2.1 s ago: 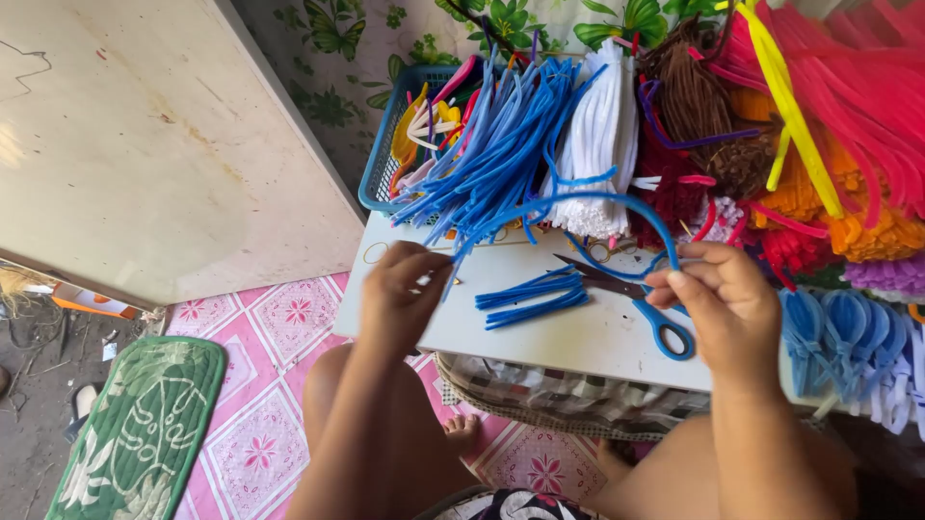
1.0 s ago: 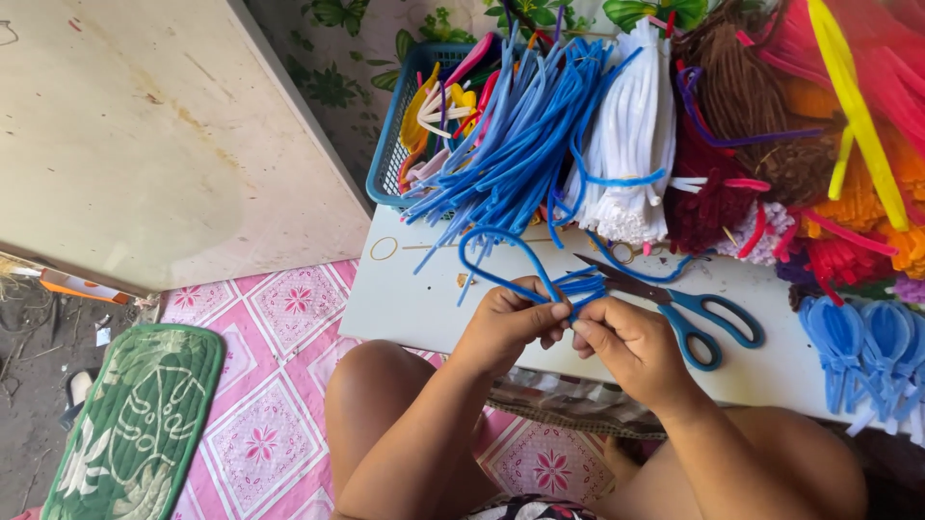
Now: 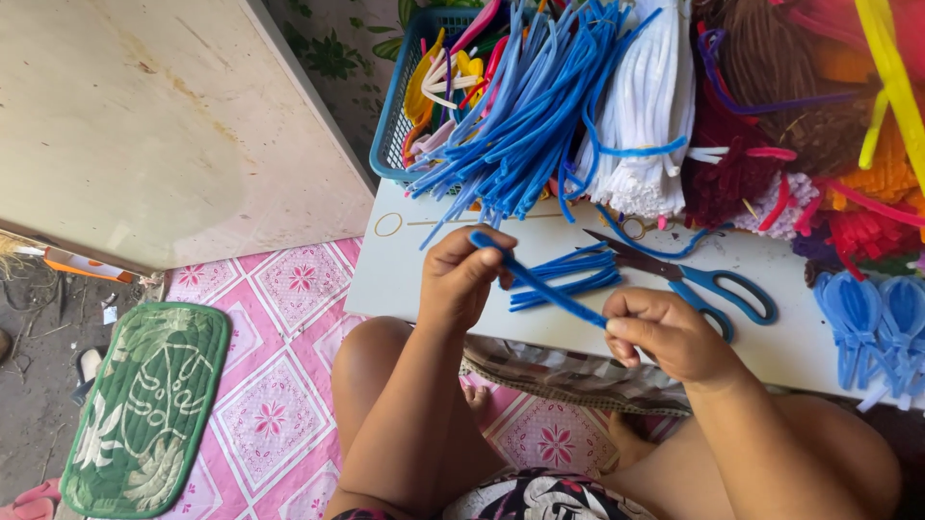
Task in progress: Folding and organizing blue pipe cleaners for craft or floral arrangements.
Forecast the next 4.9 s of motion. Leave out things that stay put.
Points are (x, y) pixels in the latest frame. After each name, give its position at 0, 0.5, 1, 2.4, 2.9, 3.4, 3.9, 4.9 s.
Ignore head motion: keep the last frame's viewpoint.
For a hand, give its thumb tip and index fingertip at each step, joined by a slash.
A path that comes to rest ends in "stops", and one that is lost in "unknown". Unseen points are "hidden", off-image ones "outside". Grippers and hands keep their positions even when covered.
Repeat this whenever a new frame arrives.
long blue pipe cleaner: (541, 286) (516, 268) (566, 289) (562, 297) (550, 328) (559, 328) (604, 315) (612, 276)
left hand: (498, 253)/(508, 245) (502, 243)/(508, 241) (557, 266)/(560, 260) (568, 274)/(565, 253) (583, 318)/(588, 320) (581, 322)/(591, 325) (592, 311)/(605, 312) (618, 257)/(610, 265)
right hand: (611, 322)/(612, 338) (570, 283)/(565, 272) (579, 273)/(576, 251) (586, 316)/(580, 327) (606, 333)/(609, 349) (613, 339)/(613, 356) (627, 320)/(619, 325) (588, 299)/(584, 317)

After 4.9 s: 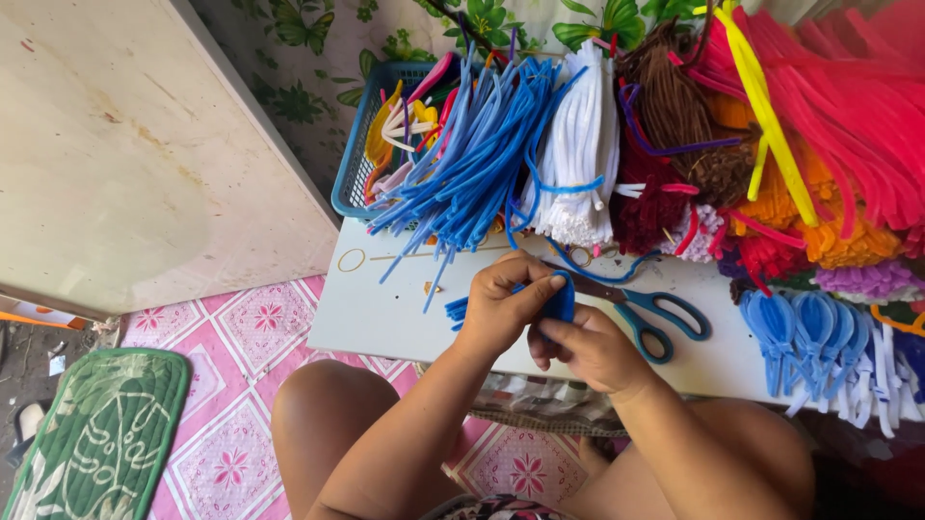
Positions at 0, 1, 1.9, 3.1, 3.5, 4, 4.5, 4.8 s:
long blue pipe cleaner: (559, 298) (537, 351) (555, 282) (486, 381) (567, 347) (509, 290) (511, 295) (519, 299)
white pipe cleaner: hidden hidden (602, 235) outside (561, 397) (555, 335) (546, 337) (538, 329)
left hand: (562, 279)/(556, 287) (555, 351)/(561, 350) (578, 289)/(585, 281) (506, 408)/(532, 397) (583, 355)/(600, 350) (524, 295)/(538, 292) (523, 301)/(536, 292) (527, 304)/(515, 321)
right hand: (540, 320)/(538, 337) (554, 330)/(539, 331) (601, 238)/(605, 219) outside/(824, 514) (608, 304)/(582, 266) (566, 348)/(567, 338) (557, 343)/(560, 341) (545, 337)/(553, 340)

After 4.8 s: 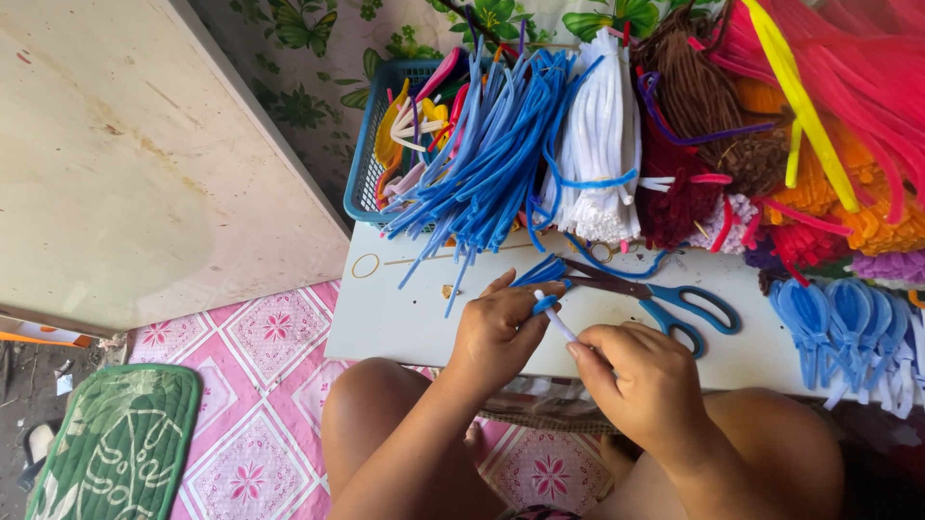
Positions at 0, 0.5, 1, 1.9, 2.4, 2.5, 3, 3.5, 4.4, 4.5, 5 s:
long blue pipe cleaner: (545, 303) (554, 310) (505, 280) (595, 356) (593, 352) (594, 359) (601, 384) (594, 403) (564, 408) (564, 406) (558, 410)
white pipe cleaner: (568, 335) (565, 326) (589, 337) (598, 398) (604, 341) (615, 301) (694, 272) (709, 285) (742, 312) (727, 333) (657, 433)
left hand: (553, 309)/(541, 327) (558, 312)/(566, 303) (509, 286)/(513, 274) (579, 364)/(565, 368) (583, 360)/(577, 357) (592, 369)/(579, 373) (610, 392)/(568, 405) (595, 417)/(563, 419) (599, 377)/(597, 389) (598, 374)/(596, 385) (605, 393)/(607, 403)
right hand: (576, 344)/(584, 346) (560, 333)/(564, 319) (736, 311)/(720, 296) (597, 311)/(586, 300) (609, 257)/(594, 269) (639, 230)/(621, 238) (604, 398)/(589, 362) (615, 397)/(620, 400) (610, 366)/(621, 381) (613, 364)/(620, 381) (626, 379)/(610, 390)

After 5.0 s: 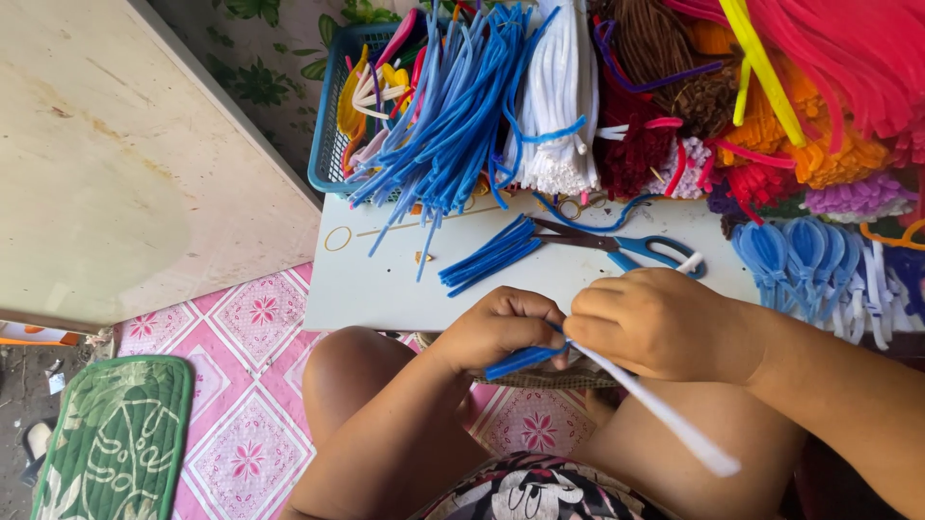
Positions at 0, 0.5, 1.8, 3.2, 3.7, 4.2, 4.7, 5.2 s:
long blue pipe cleaner: (523, 360) (542, 327) (537, 307) (557, 304) (553, 300) (555, 302) (554, 295) (551, 278)
white pipe cleaner: (614, 371) (572, 322) (546, 278) (550, 276) (548, 272) (548, 275) (549, 264) (549, 251)
left hand: (567, 340)/(569, 349) (553, 321)/(551, 329) (546, 283)/(534, 288) (524, 283)/(520, 282) (543, 299)/(537, 299) (527, 301)/(531, 300) (542, 302)/(537, 302) (540, 283)/(540, 278)
right hand: (584, 324)/(571, 335) (579, 312)/(586, 337) (556, 288)/(556, 292) (565, 281)/(566, 290) (564, 274)/(571, 290) (564, 276)/(570, 293) (561, 271)/(563, 284) (542, 304)/(527, 314)

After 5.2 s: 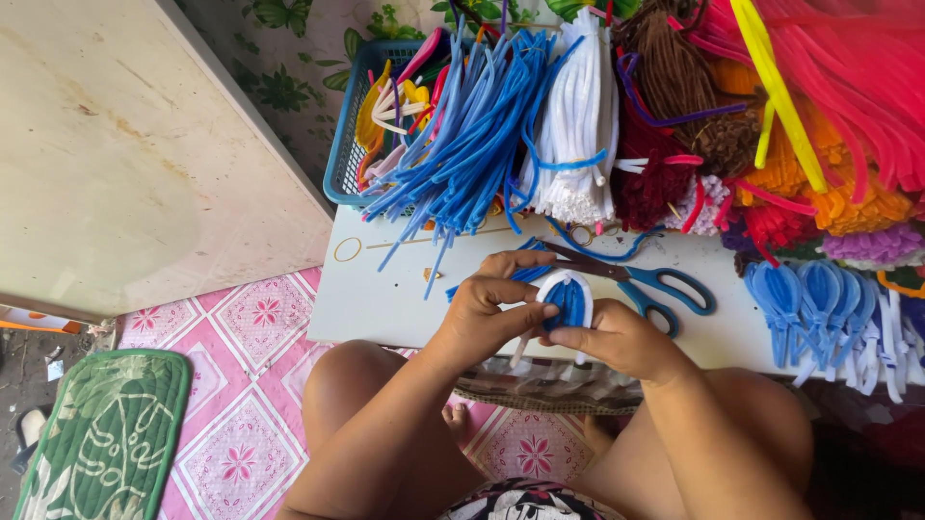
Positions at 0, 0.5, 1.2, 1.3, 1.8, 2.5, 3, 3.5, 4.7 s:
long blue pipe cleaner: (565, 303) (556, 309) (538, 315) (540, 324) (536, 352) (528, 406) (530, 413) (531, 397) (564, 332)
white pipe cleaner: (565, 276) (555, 285) (547, 312) (546, 318) (537, 355) (520, 423) (518, 434) (520, 418) (560, 283)
left hand: (555, 308)/(555, 303) (578, 335)/(582, 325) (533, 334)/(547, 267) (519, 320)/(520, 314) (520, 346)/(520, 348) (566, 402)/(572, 415) (570, 401)/(583, 434) (559, 369)/(562, 378) (574, 287)/(588, 279)
right hand: (554, 330)/(538, 338) (533, 355)/(527, 370) (540, 329)/(562, 356) (546, 335)/(553, 332) (568, 335)/(578, 336) (573, 378)/(543, 363) (567, 376)/(562, 371) (573, 357)/(572, 365) (580, 320)/(581, 302)

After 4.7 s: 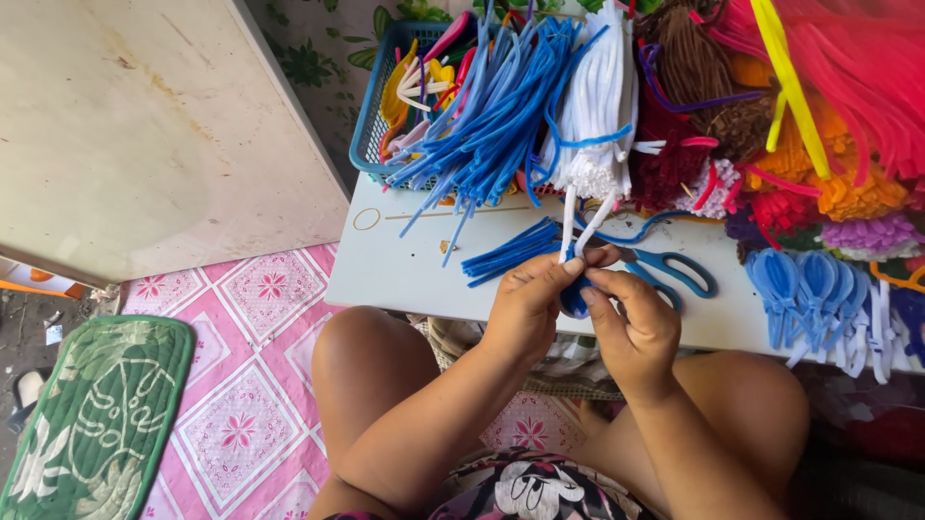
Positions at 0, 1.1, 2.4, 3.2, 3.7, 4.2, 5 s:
long blue pipe cleaner: (575, 298) (565, 293) (575, 284) (576, 262) (577, 249) (582, 266) (588, 283)
white pipe cleaner: (574, 251) (592, 283) (593, 276) (578, 363) (577, 223) (579, 250) (586, 261)
left hand: (588, 254)/(600, 249) (571, 303)/(561, 316) (580, 290)/(576, 312) (577, 351)/(571, 352) (598, 284)/(593, 281) (579, 284)/(574, 287) (598, 285)/(589, 293)
right hand: (590, 287)/(592, 271) (591, 290)/(594, 289) (585, 285)/(583, 287) (596, 348)/(596, 350) (574, 293)/(586, 296) (584, 243)/(585, 249) (609, 253)/(601, 245)

